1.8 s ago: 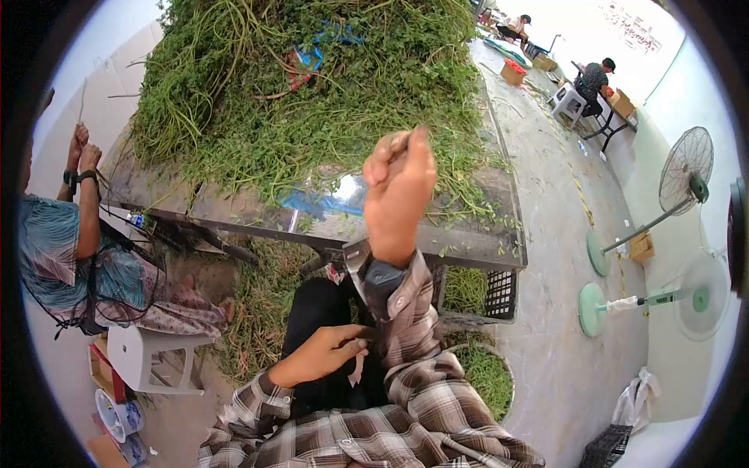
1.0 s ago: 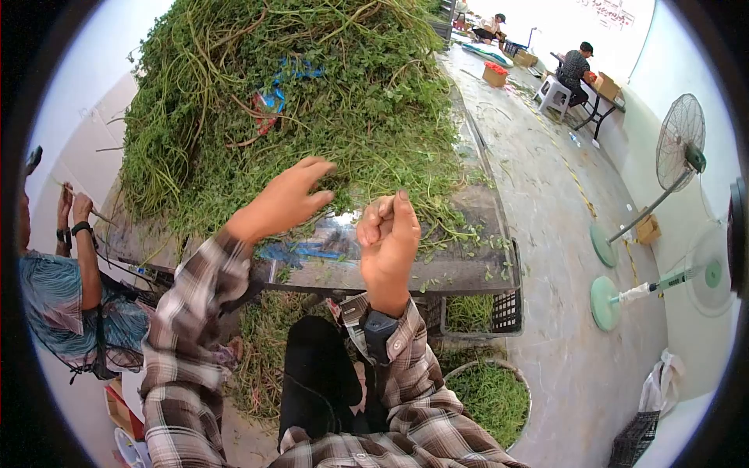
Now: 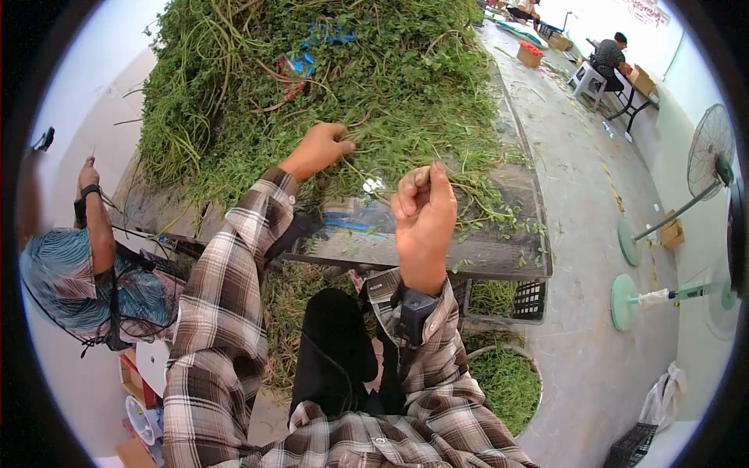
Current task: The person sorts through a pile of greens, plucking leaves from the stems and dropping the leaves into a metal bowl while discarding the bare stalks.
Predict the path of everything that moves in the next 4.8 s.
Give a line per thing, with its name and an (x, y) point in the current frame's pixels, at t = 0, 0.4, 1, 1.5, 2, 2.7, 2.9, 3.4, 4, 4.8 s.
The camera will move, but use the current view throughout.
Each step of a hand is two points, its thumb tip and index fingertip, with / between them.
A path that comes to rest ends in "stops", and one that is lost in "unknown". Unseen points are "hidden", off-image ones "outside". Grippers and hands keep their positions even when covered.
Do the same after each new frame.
green stem with leafy tip: (355, 152) (282, 122) (250, 118) (235, 120) (253, 160) (291, 167) (298, 167) (303, 191) (359, 169) hidden
left hand: (352, 149)/(342, 148) (284, 129)/(289, 136) (252, 125)/(254, 113) (252, 134)/(275, 130) (273, 178)/(291, 181) (212, 152)/(223, 156) (263, 172)/(272, 173) (299, 217)/(297, 225) (288, 185)/(290, 176) (312, 195)/(312, 195)
right hand: (442, 165)/(424, 183) (430, 162)/(413, 180) (404, 162)/(389, 179) (310, 179)/(310, 171) (277, 207)/(282, 211) (303, 196)/(300, 213) (310, 191)/(304, 210) (301, 199)/(297, 198) (368, 164)/(350, 163) (337, 177)/(325, 175)

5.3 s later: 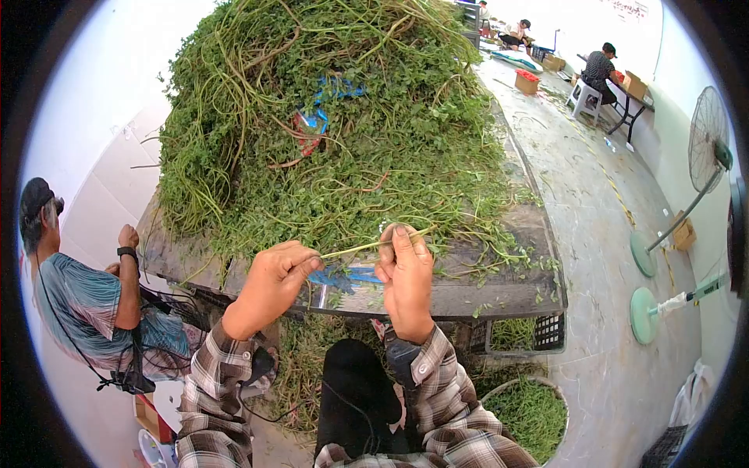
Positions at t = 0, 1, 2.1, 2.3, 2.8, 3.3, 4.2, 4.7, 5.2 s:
thin pale green stem: (369, 246) (401, 230) (399, 239) (409, 244) (398, 246) hidden hidden hidden hidden
long green stem: hidden hidden (345, 119) (390, 218) (376, 238) (442, 227) (356, 261) (425, 236) (385, 252)
left hand: (317, 264)/(316, 263) (333, 241)/(342, 229) (326, 152)/(326, 145) (357, 226)/(358, 215) (305, 252)/(307, 242) (223, 235)/(230, 238) (313, 278)/(304, 278) (237, 240)/(243, 244) (287, 207)/(286, 216)
right hand: (402, 227)/(388, 236) (438, 223)/(419, 226) (414, 223)/(397, 220) (389, 232)/(378, 217) (432, 223)/(414, 229) (481, 225)/(464, 229) (333, 257)/(320, 259) (436, 224)/(421, 226) (393, 233)/(377, 232)

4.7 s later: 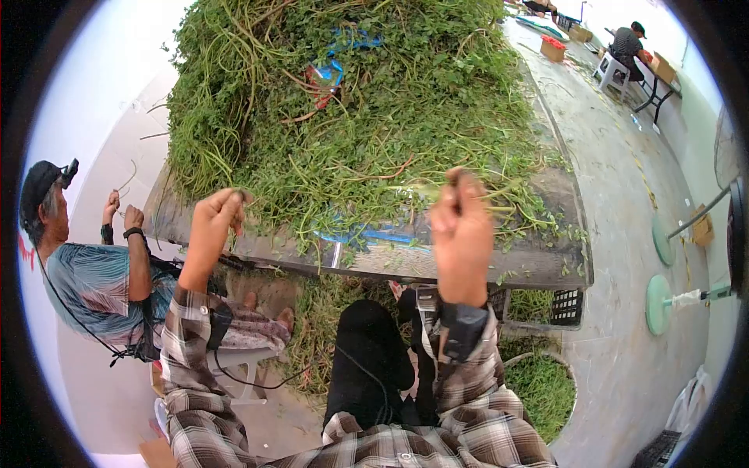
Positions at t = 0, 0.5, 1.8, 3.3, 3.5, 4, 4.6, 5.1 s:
long green stem: (451, 191) (405, 207) (416, 214) (439, 207) (437, 208) (436, 208) (404, 220) (440, 213)
short green sprig: hidden (301, 168) (366, 211) (403, 189) (400, 190) (399, 191) hidden hidden
curved branching green stem: hidden hidden hidden hidden (312, 122) (254, 71) (348, 172) (354, 212)
left hand: (243, 197)/(249, 201) (299, 161)/(298, 171) (361, 225)/(369, 206) (317, 140)/(309, 126) (312, 129)/(308, 124) (220, 78)/(221, 73) (295, 184)/(300, 168) (281, 241)/(285, 232)
right hand: (462, 178)/(446, 180) (414, 186)/(396, 184) (385, 197)/(371, 207) (450, 181)/(443, 192) (441, 184)/(438, 194) (445, 181)/(425, 189) (407, 187)/(387, 180) (449, 182)/(434, 190)

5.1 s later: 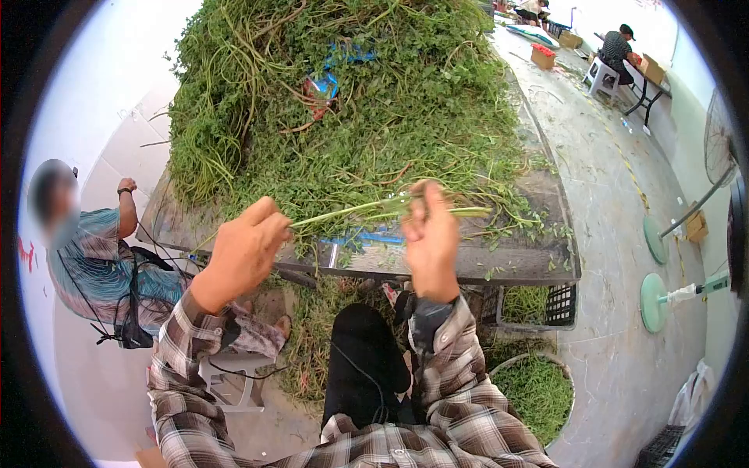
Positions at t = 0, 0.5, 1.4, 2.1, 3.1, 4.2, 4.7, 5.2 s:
long green stem: (427, 212) (431, 211) (425, 211) (413, 211) (404, 282) hidden hidden hidden
curved branching green stem: (349, 211) (380, 186) (396, 201) (384, 201) (412, 260) hidden hidden hidden
reddish stem: (401, 173) (401, 173) (401, 173) (401, 173) (401, 173) (401, 173) (401, 173) (333, 137)
left hand: (282, 237)/(286, 228) (256, 196)/(257, 175) (322, 178)/(321, 176) (345, 226)/(341, 221) (369, 234)/(376, 223) (329, 240)/(339, 236) (364, 222)/(367, 174) (321, 176)/(322, 161)
right hand: (435, 183)/(421, 190) (450, 180)/(429, 177) (433, 179)/(419, 184) (446, 181)/(424, 186) (399, 262)/(381, 270) (462, 333)/(440, 341) (203, 272)/(208, 295) (354, 230)/(341, 254)

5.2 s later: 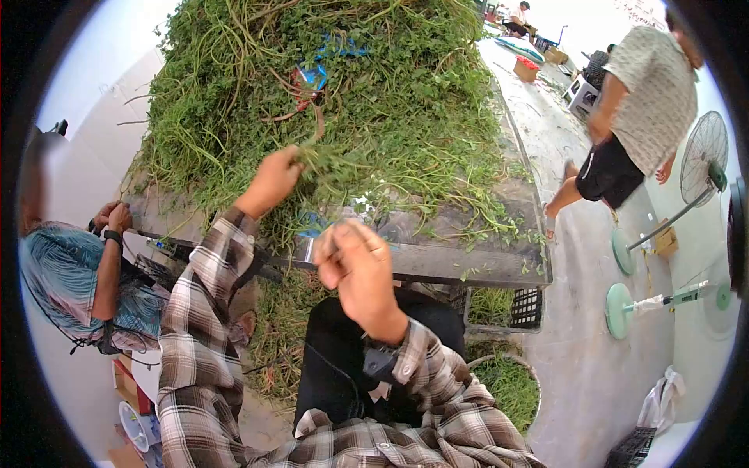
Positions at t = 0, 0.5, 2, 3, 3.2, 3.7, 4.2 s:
reddish stem: (318, 129) (255, 107) (334, 209) (415, 193) (409, 194) (411, 193) (403, 191)
clump of leafy greens: hidden hidden hidden hidden (315, 178) (263, 113) (258, 169)
left hand: (303, 168)/(304, 153) (267, 141)/(274, 132) (324, 210)/(322, 203) (303, 202)/(306, 158) (310, 189)/(319, 170) (239, 118)/(248, 98) (233, 166)/(236, 164)
right hand: (342, 225)/(328, 249) (389, 190)/(374, 210) (355, 202)/(340, 212) (405, 191)/(387, 211) (398, 194)/(380, 215) (402, 193)/(383, 215) (392, 194)/(376, 216)

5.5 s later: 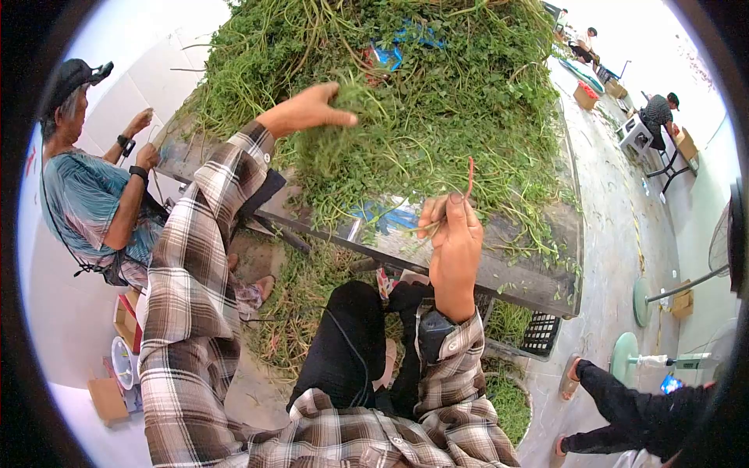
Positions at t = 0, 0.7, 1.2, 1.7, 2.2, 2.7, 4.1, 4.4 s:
reddish stem: (468, 191) (460, 192) (456, 191) (455, 188) (464, 213) (491, 219) (499, 232) (497, 229)
clump of leafy greens: (337, 126) (339, 154) (339, 154) hidden hidden hidden hidden hidden
thick green leafy stem: hidden (310, 141) (321, 59) (373, 111) (418, 191) (448, 187) (417, 173) (409, 176)
left hand: (357, 122)/(347, 95) (299, 148)/(299, 140) (298, 66)/(299, 71) (351, 122)/(359, 109) (394, 192)/(399, 182) (393, 188)/(401, 179) (368, 140)/(367, 137) (375, 154)/(374, 150)
right hand: (460, 196)/(438, 213) (452, 196)/(431, 213) (449, 196)/(426, 215) (446, 193)/(426, 189) (439, 195)/(426, 190) (482, 200)/(463, 173) (497, 201)/(479, 210) (489, 199)/(474, 209)

